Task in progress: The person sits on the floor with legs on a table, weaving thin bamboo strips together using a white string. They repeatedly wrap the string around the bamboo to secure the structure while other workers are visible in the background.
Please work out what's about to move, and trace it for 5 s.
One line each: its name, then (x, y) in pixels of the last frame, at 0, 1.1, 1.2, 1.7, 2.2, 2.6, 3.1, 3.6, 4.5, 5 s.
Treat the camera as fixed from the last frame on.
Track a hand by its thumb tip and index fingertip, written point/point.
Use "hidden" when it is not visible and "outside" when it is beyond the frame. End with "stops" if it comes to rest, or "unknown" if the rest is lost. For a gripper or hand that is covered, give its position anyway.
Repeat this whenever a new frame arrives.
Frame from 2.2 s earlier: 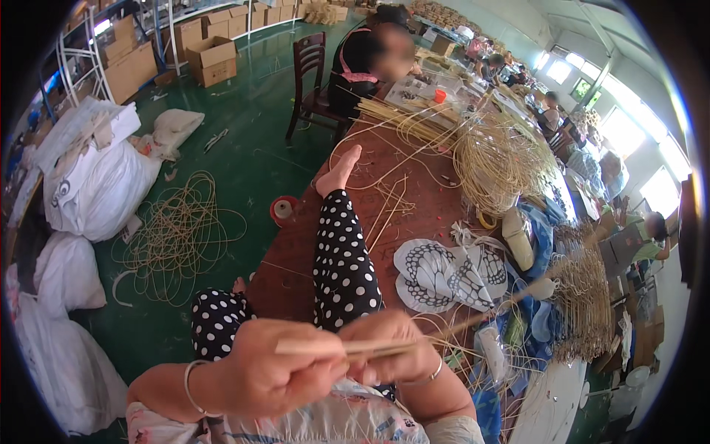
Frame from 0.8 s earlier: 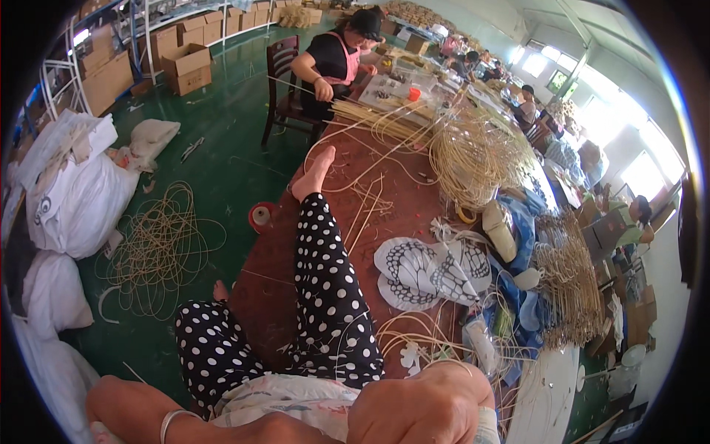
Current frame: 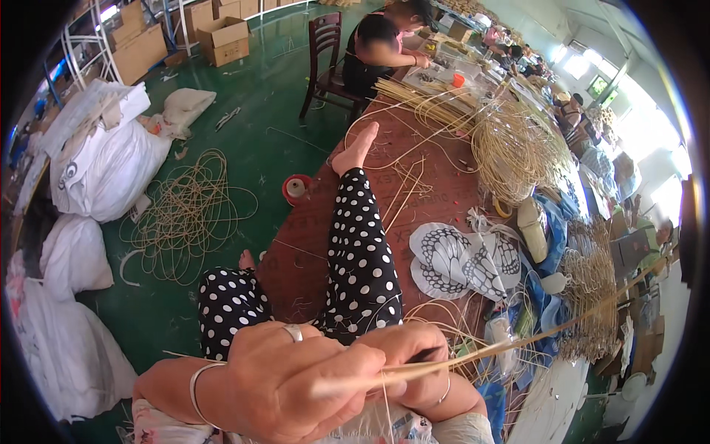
bent bamboo strip frame: (427, 367) (444, 369) (438, 375) (431, 358) (421, 341) (396, 329) (225, 215) (469, 398) (458, 382) (405, 375)
white string: (388, 413) (387, 417) (389, 416) (382, 416) (378, 403) (359, 409) (378, 419) (403, 429) (384, 394) (362, 407)
small black thread snips: (424, 355) (420, 353) (418, 350) (404, 330) (400, 323) hidden hidden hidden hidden hidden
left hand: (367, 376)/(376, 358) (370, 387)/(380, 376) (371, 384)/(380, 373) (367, 368)/(372, 351) (365, 359)/(371, 345) (333, 346)/(335, 338) (174, 276)/(181, 266) (356, 398)/(368, 385) (327, 366)/(339, 359) (338, 361)/(347, 351)
right hand: (380, 388)/(375, 384) (377, 375)/(366, 359) (379, 370)/(370, 362) (372, 350)/(371, 351) (374, 347)/(369, 340) outside/(384, 442) (496, 429)/(479, 421) outside (451, 438)/outside (349, 357)/(356, 343)

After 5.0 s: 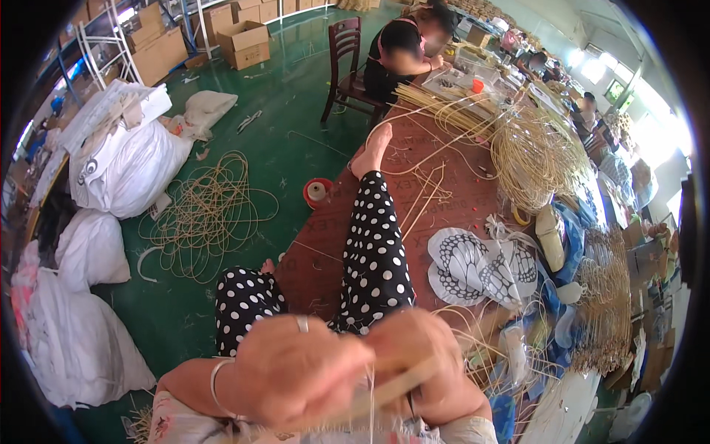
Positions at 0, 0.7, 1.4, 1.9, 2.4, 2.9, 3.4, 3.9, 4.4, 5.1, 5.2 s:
bent bamboo strip frame: (416, 375) (395, 255) (412, 260) (399, 271) (406, 294) (390, 416) (388, 335) (389, 350) (399, 315) (403, 323) (400, 341)
white string: (372, 405) (343, 384) (368, 381) (377, 390) (389, 402) (401, 414) (361, 393) (344, 393) (356, 393) (373, 397) (366, 406)
small black thread snips: hidden hidden (389, 313) (474, 276) (470, 285) (487, 291) (502, 296) (515, 300) (551, 286) (428, 342) (434, 359)
left hand: (351, 359)/(361, 349) (337, 308)/(351, 295) (356, 313)/(368, 298) (340, 323)/(351, 312) (371, 331)/(367, 321) (372, 421)/(379, 409) (362, 351)/(361, 341) (347, 367)/(351, 356) (360, 340)/(363, 330) (364, 341)/(364, 326) (365, 351)/(364, 338)
right hand: (362, 356)/(370, 342) (351, 378)/(337, 351) (363, 312)/(389, 291) (447, 274)/(442, 272) (448, 293)/(432, 291) (419, 399)/(414, 391) (413, 338)/(392, 340) (487, 307)/(493, 297) (519, 268)/(531, 260) (376, 356)/(378, 337) (375, 366)/(381, 349)

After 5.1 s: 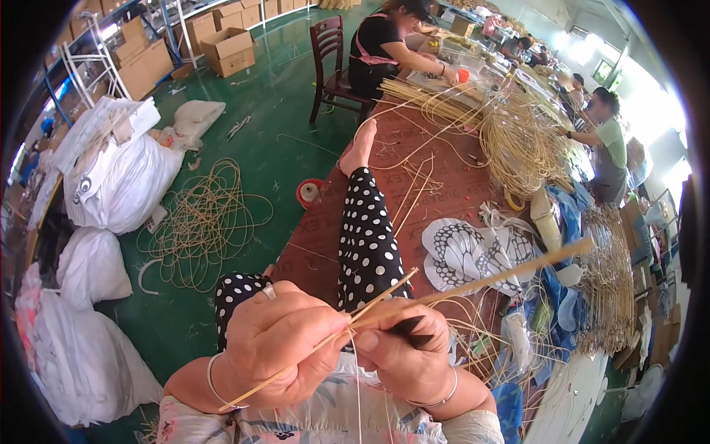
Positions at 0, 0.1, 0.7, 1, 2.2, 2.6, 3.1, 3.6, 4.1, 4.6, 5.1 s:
bent bamboo strip frame: (383, 313) (381, 331) (387, 338) (390, 358) (384, 328) (390, 346) (390, 352) (372, 334) (122, 327) (403, 336) (363, 301)
white string: (358, 388) (353, 398) (352, 400) (364, 414) (360, 395) (357, 406) (361, 405) (336, 396) (360, 381) (390, 359) (348, 376)
small black thread snips: (412, 332) (419, 349) (429, 404) (416, 320) (410, 351) (422, 398) (457, 329) (479, 268) (445, 297) (411, 323) (379, 344)
left hand: (346, 334)/(343, 318) (347, 343)/(345, 330) (346, 353)/(348, 342) (356, 373)/(353, 367) (356, 340)/(354, 328) (347, 358)/(350, 351) (350, 370)/(353, 361) (331, 358)/(334, 340) (120, 317)/(123, 317) (348, 349)/(345, 334) (329, 325)/(328, 314)
right hand: (360, 348)/(360, 329) (361, 358)/(364, 341) (405, 414)/(404, 391) (403, 343)/(386, 312) (355, 353)/(362, 342) (394, 408)/(394, 359) (360, 358)/(363, 340) (451, 284)/(441, 287) outside (460, 396)/(399, 441) (344, 324)/(342, 313)

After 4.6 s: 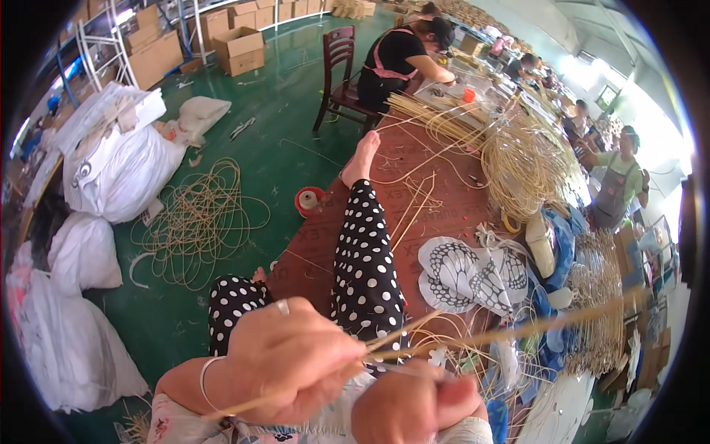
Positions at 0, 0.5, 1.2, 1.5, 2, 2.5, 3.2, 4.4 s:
bent bamboo strip frame: (410, 349) (369, 313) (373, 404) (371, 405) (360, 297) (364, 322) (352, 303) hidden
white string: (399, 370) (351, 385) (382, 421) (361, 421) (339, 384) (364, 403) (403, 394) hidden
small black thread snips: (414, 336) (382, 355) (378, 368) (376, 374) (373, 383) (358, 333) (379, 303) hidden
left hand: (356, 359)/(355, 345) (335, 335)/(335, 324) (340, 397)/(336, 387) (338, 397)/(339, 390) (331, 319)/(331, 311) (357, 355)/(350, 330) (321, 327)/(326, 310) (156, 413)/(151, 411)
right hand: (464, 404)/outside (347, 334)/(348, 323) outside (356, 412)/(362, 397) (348, 353)/(355, 330) (381, 329)/(381, 315) (361, 313)/(369, 299) (400, 257)/(401, 257)

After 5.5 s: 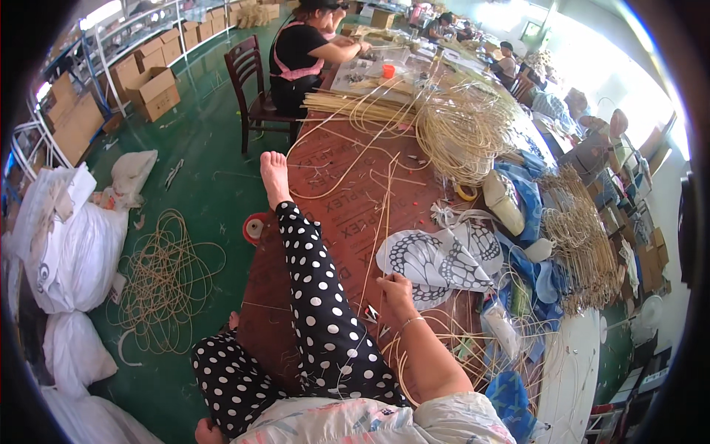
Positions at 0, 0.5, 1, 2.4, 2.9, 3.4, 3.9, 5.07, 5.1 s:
bent bamboo strip frame: (385, 216) (386, 167) (141, 102) outside outside outside outside outside outside
small black thread snips: hidden (398, 290) (330, 329) (371, 421) (376, 442) outside (380, 426) hidden hidden
left hand: (212, 427)/(207, 422) (205, 384)/(201, 380) (76, 297)/(83, 220) outside outside outside outside outside (116, 435)/(111, 428)
right hand: (377, 280)/(382, 285) (381, 288)/(387, 289) (301, 330)/(310, 328) outside outside outside (345, 435)/(343, 418) outside outside

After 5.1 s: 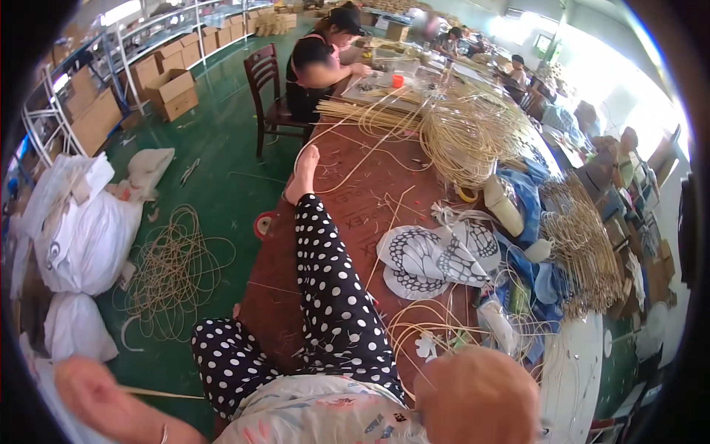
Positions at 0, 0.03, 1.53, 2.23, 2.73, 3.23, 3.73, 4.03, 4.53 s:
bent bamboo strip frame: (122, 388) (131, 378) (350, 379) (301, 272) (338, 405) (300, 281) (297, 292) (304, 298) (308, 292)
white string: hidden hidden (309, 424) (291, 392) (303, 433) (300, 390) (305, 399) (293, 411) (304, 409)
small black thread snips: hidden hidden hidden (305, 360) (342, 432) (325, 389) (315, 355) (310, 339) (298, 334)
left hand: (85, 369)/(83, 363) (106, 354)/(104, 346) (278, 393)/(271, 377) (260, 317)/(259, 315) (274, 405)/(266, 393) (263, 324)/(264, 316) (267, 354)/(260, 332) (279, 367)/(267, 335) (284, 358)/(275, 331)
right hand: outside outside outside/(312, 428) (275, 372)/(285, 365) (299, 434)/(291, 412) (276, 325)/(274, 323) (295, 378)/(288, 377) (295, 356)/(298, 326) (286, 342)/(296, 319)

